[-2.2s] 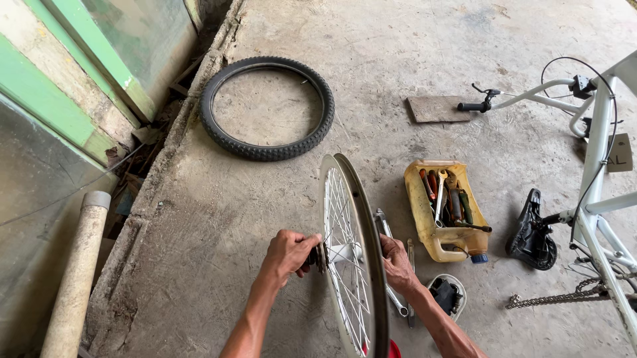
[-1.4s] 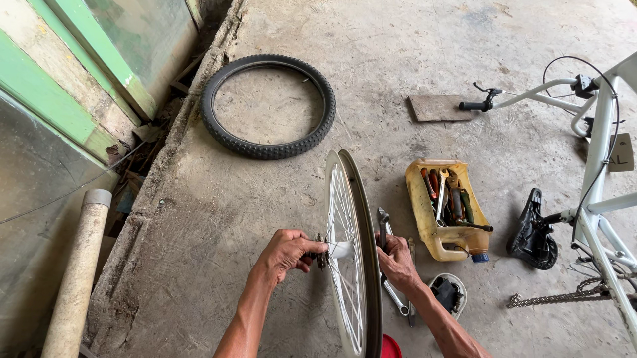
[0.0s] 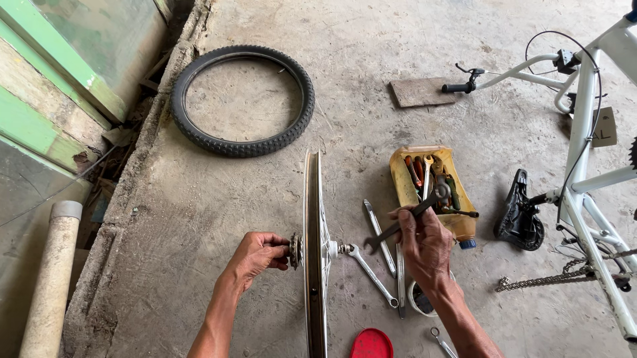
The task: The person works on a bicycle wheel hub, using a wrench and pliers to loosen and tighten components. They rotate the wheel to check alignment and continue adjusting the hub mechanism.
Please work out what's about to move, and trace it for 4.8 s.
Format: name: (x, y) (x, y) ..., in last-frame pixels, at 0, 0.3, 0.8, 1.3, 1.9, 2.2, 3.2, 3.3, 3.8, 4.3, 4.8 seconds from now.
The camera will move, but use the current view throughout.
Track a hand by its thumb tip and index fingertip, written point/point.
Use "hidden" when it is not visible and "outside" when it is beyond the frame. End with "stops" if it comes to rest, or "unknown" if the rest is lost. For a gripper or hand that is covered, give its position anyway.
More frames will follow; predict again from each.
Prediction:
white spoked bicycle wheel: (317, 251) (322, 248) (349, 241) (368, 234) (366, 240) (362, 243) (312, 253) (314, 252) (322, 237) (307, 247) (295, 251)
dark combination wrench: (406, 218) (374, 231) (375, 214) hidden hidden hidden (374, 226) (373, 226) (355, 241) (310, 282) (300, 290)
left hand: (287, 248)/(291, 246) (291, 248)/(293, 246) (311, 242)/(314, 240) (328, 237)/(329, 239) (331, 247)/(328, 245) (324, 246)/(325, 245) (320, 201)/(308, 168) (325, 203)/(314, 172) (341, 200)/(331, 167) (325, 195)/(312, 164) (299, 183)/(285, 195)
right hand: (404, 216)/(398, 218) (368, 226)/(370, 225) (389, 209)/(370, 213) (388, 213)/(388, 203) (386, 229)/(384, 221) (383, 234)/(382, 226) (377, 213)/(373, 219) (375, 214)/(372, 219) (349, 249)/(343, 243) (309, 282)/(307, 272) (278, 310)/(285, 308)

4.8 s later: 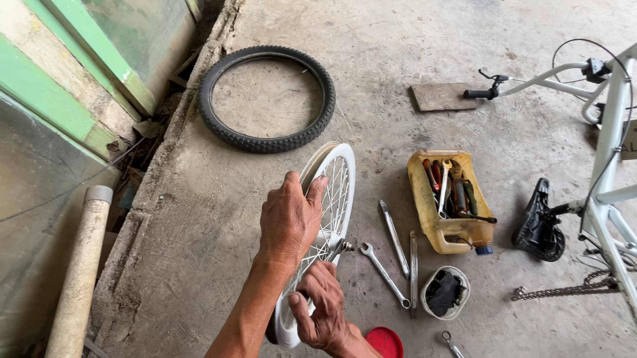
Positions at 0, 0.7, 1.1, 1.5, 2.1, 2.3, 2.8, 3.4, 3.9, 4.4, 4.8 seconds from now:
white spoked bicycle wheel: (314, 243) (311, 236) (314, 242) (311, 242) (315, 243) (324, 236) (329, 247) (363, 252) (363, 252) (348, 251) (342, 246)
dark combination wrench: (317, 281) (337, 279) (349, 268) hidden hidden hidden (378, 256) hidden hidden (380, 254) (378, 255)
left hand: (322, 178)/(306, 189) (320, 169)/(301, 176) (316, 174)/(300, 180) (319, 178)/(305, 184) (325, 183)/(311, 184) (346, 190)/(330, 192) (352, 188)/(327, 190) (311, 233)/(317, 235) (319, 251)/(320, 250) (313, 248)/(317, 247) (311, 244)/(313, 239)
right hand: (295, 298)/(301, 298) (332, 274)/(342, 255) (344, 264)/(345, 254) (346, 257)/(342, 249) (353, 251)/(351, 251) (357, 226)/(352, 206) (364, 243)/(362, 255) (375, 248)/(374, 252) (374, 249)/(372, 255) (371, 250)/(371, 255) (366, 248)/(365, 255)

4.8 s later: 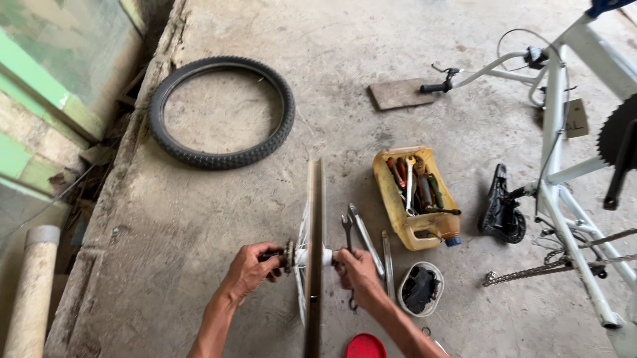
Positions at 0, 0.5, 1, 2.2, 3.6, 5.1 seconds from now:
white spoked bicycle wheel: (313, 257) (280, 254) (297, 250) (308, 239) (308, 244) (308, 247)
dark combination wrench: (349, 262) (335, 262) (344, 263) hidden (344, 294) (344, 294)
silver combination wrench: (365, 280) (365, 280) (365, 280) (365, 280) (364, 279) (378, 260)
left hand: (280, 259)/(282, 253) (247, 203)/(276, 204) (301, 194)/(298, 196) (321, 193)/(311, 202) (329, 196)/(317, 213) (329, 189)/(316, 207)
right hand: (337, 256)/(337, 263) (319, 256)/(320, 267) (328, 250)/(328, 263) (383, 255)/(381, 251) (354, 277)/(362, 276) (374, 261)/(368, 249)

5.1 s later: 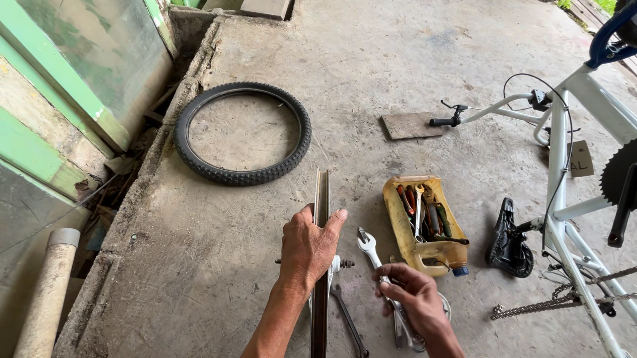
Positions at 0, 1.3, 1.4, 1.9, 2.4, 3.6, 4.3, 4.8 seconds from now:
white spoked bicycle wheel: (320, 266) (334, 274) (331, 273) (312, 271) (310, 272) (313, 269) (316, 267) (323, 265)
silver combination wrench: (385, 283) (358, 327) (350, 321) (340, 310) (329, 321) (370, 293) stops
left hand: (343, 212)/(330, 228) (359, 233)/(345, 243) (349, 231)/(339, 242) (321, 237)/(315, 233) (322, 237)/(315, 231) (327, 231)/(319, 229) (316, 243)/(303, 216) (313, 248)/(306, 224)
right hand: (382, 285)/(375, 273) (355, 288)/(352, 299) (352, 295)/(351, 301) (338, 291)/(333, 290) (334, 299)/(329, 300) (345, 328)/(358, 314) (360, 311)/(364, 309) (355, 310)/(362, 305)

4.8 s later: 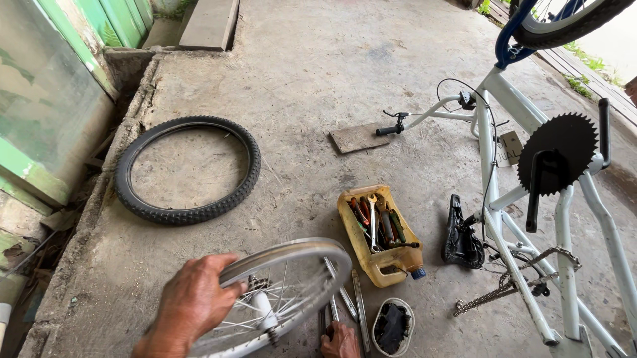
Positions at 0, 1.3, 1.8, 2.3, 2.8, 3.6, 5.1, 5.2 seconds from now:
white spoked bicycle wheel: (259, 301) (251, 318) (240, 320) (235, 323) (229, 325) (181, 342) (187, 346) (187, 344)
dark combination wrench: (323, 328) (324, 338) (319, 336) (305, 330) (297, 340) outside (260, 321) (260, 322)
left hand: (246, 287)/(239, 263) (219, 290)/(237, 246) (204, 300)/(227, 263) (195, 298)/(228, 261) (209, 288)/(229, 268) (167, 286)/(171, 275) (196, 284)/(201, 273) (196, 285)/(201, 274)
right hand: (322, 335)/(329, 328) (325, 340)/(329, 337) (321, 334)/(322, 337) (307, 327)/(308, 330) (300, 334)/(297, 339) outside (250, 338)/(255, 340) (250, 338)/(254, 340)

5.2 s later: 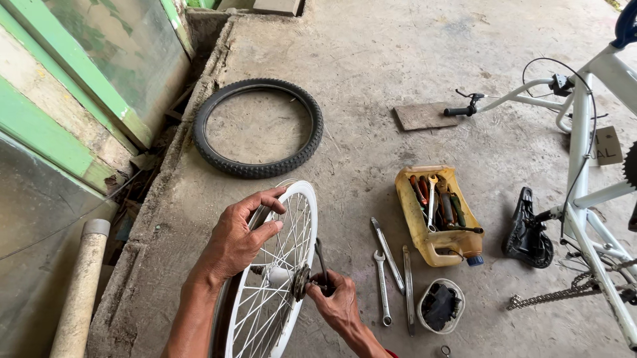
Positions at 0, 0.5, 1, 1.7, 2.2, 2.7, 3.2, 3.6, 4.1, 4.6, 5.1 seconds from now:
dark combination wrench: (324, 273) (326, 277) (323, 278) (337, 272) (333, 269) (343, 273) (332, 275) (334, 276) (343, 282) (332, 268) (330, 266)
left hand: (279, 226)/(283, 217) (281, 226)/(285, 217) (288, 226)/(292, 217) (294, 220)/(298, 211) (285, 220)/(288, 210) (282, 220)/(284, 210) (279, 219)/(281, 209) (275, 217)/(278, 207) (272, 218)/(275, 209) (283, 220)/(286, 211) (281, 221)/(283, 212)
right hand: (311, 287)/(313, 290) (311, 291)/(312, 288) (322, 278)/(317, 295) (318, 283)/(319, 282) (316, 278)/(315, 281) (325, 278)/(324, 284) (322, 280)/(323, 290) (323, 272)/(327, 289) (326, 279)/(322, 283) (313, 283)/(315, 283) (314, 280)/(316, 282)

